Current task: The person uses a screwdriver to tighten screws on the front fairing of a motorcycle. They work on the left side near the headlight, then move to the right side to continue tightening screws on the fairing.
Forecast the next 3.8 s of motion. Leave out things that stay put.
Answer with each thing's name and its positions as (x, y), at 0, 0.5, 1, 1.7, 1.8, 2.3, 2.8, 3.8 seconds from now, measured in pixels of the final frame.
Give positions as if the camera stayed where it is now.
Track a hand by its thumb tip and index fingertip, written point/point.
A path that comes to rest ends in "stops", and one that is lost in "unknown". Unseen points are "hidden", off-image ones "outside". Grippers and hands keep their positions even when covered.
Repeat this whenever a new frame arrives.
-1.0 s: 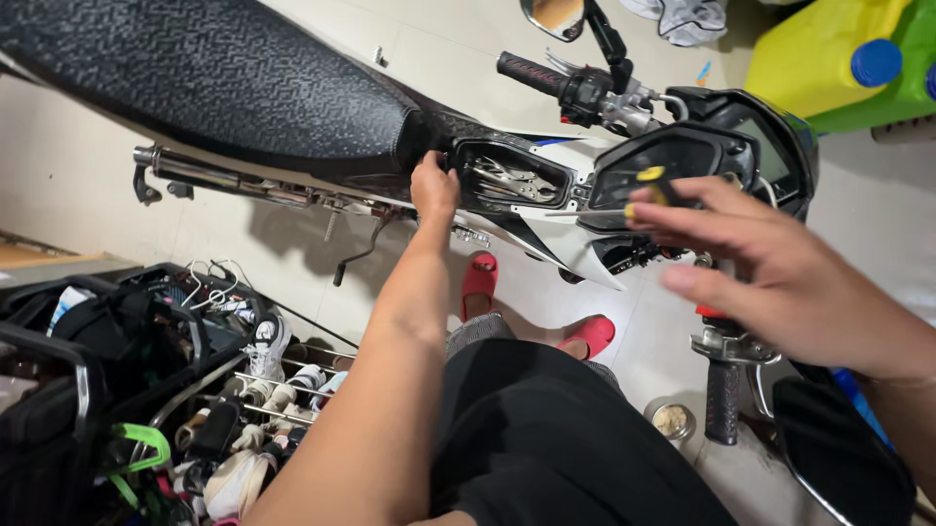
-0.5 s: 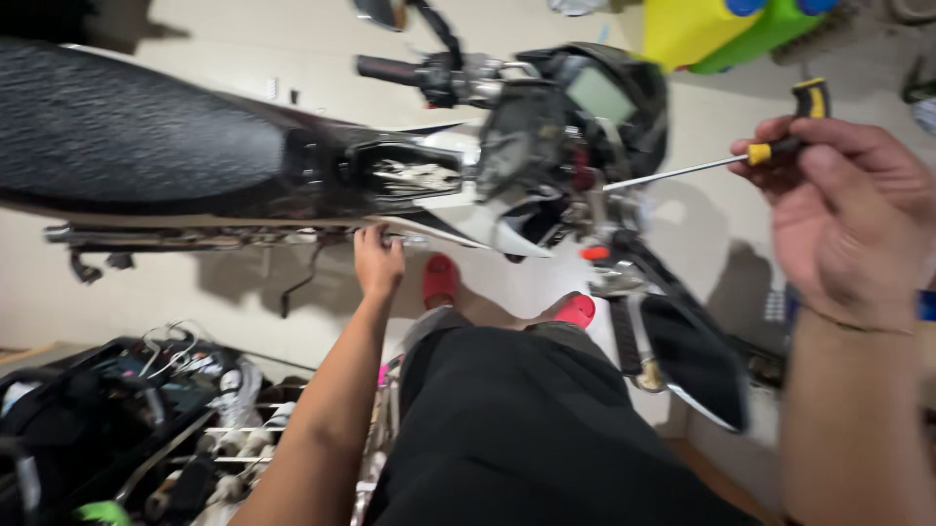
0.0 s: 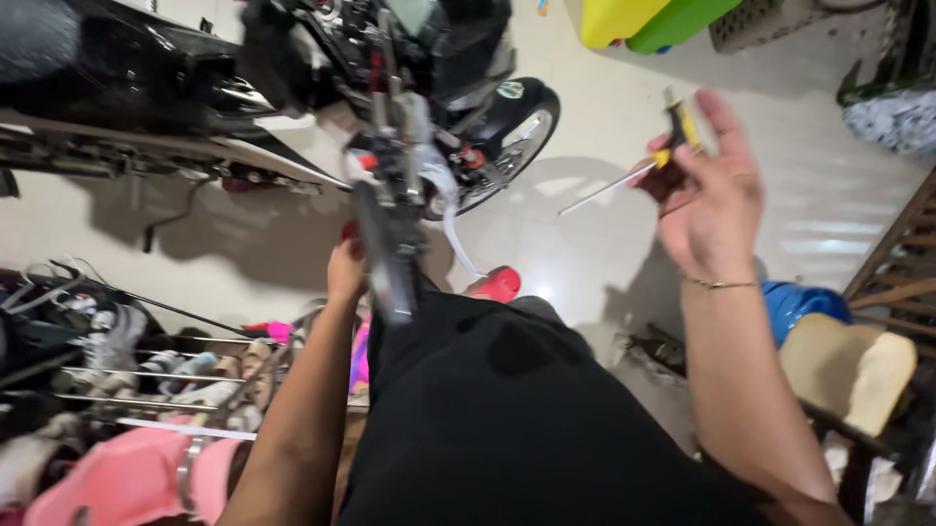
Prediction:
yellow and black screwdriver: (648, 165) (597, 181) (707, 90) outside outside (546, 35) (499, 65) (509, 128)
motorcycle front wheel with black fender: (494, 143) (494, 143) (494, 143) (494, 143) (494, 143) (494, 143) (497, 136) (497, 187)
left hand: (368, 247)/(361, 236) (484, 261)/(470, 249) (558, 134)/(543, 132) (649, 62)/(626, 78) (664, 59)/(639, 79) (577, 80)/(554, 115) (563, 84)/(539, 104) (567, 174)/(546, 186)
right hand: (683, 158)/(695, 105) (600, 148)/(580, 142) (706, 51)/(687, 63) outside outside (522, 35)/(519, 54) (481, 62)/(484, 80) (506, 134)/(498, 146)

